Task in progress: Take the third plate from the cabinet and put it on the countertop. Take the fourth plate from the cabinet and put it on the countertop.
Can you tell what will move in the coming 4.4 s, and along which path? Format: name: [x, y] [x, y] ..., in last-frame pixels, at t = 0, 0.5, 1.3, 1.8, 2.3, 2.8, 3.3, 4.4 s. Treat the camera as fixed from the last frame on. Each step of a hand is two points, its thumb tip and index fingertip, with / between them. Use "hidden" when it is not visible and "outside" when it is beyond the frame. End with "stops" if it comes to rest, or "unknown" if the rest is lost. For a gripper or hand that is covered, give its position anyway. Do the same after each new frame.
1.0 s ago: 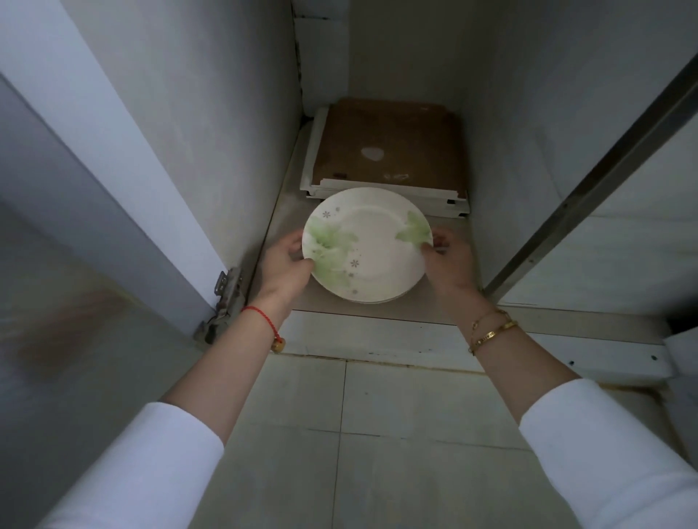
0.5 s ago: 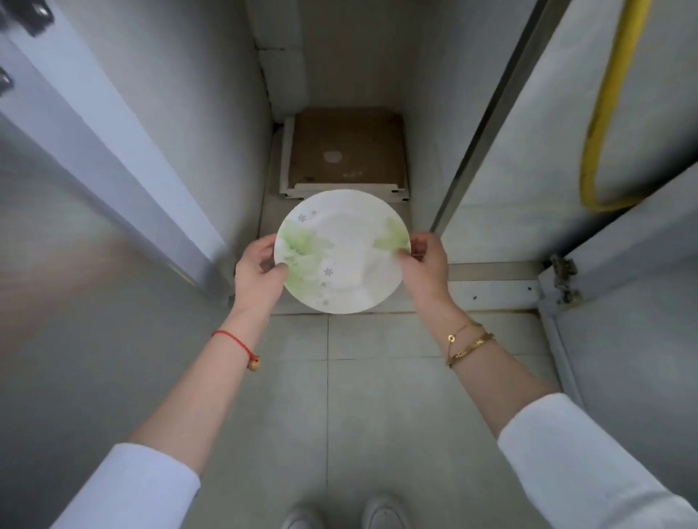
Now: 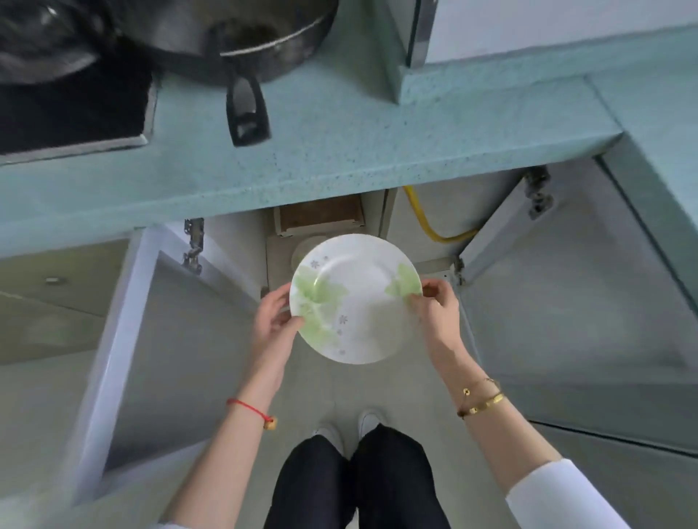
white plate with green floral pattern: [356, 298] [485, 268] outside outside outside outside outside outside
left hand: [303, 325]/[295, 289] [336, 314]/[321, 231] outside outside outside outside outside [638, 95]/[638, 46]
right hand: [409, 300]/[412, 288] [680, 279]/[669, 247] outside outside outside outside outside outside

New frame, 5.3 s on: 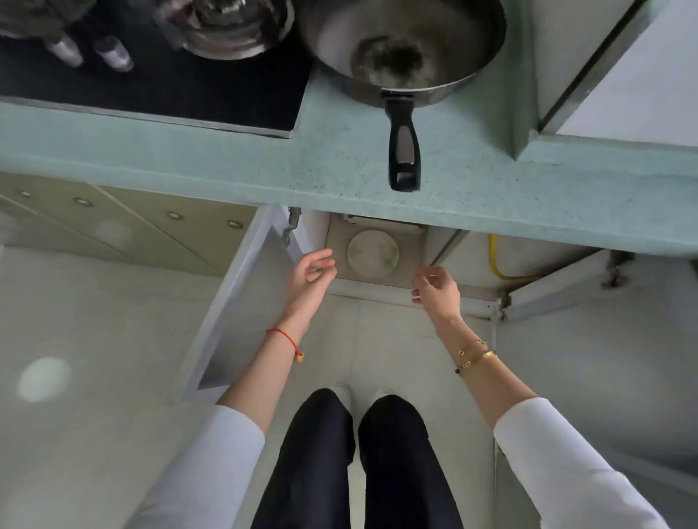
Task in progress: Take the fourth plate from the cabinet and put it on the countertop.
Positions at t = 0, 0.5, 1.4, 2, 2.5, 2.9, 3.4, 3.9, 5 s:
white plate with green floral pattern: [373, 253] [373, 253] [372, 255] [376, 273] [411, 296] [513, 323] outside outside outside
left hand: [332, 273]/[330, 257] [355, 269]/[350, 258] [349, 265]/[352, 251] [349, 281]/[351, 263] [370, 308]/[374, 281] [432, 331]/[439, 280] [649, 326]/outside outside outside
right hand: [420, 276]/[419, 273] [403, 278]/[404, 274] [393, 262]/[397, 257] [400, 283]/[404, 275] [448, 314]/[454, 303] [576, 363]/[596, 346] outside outside outside

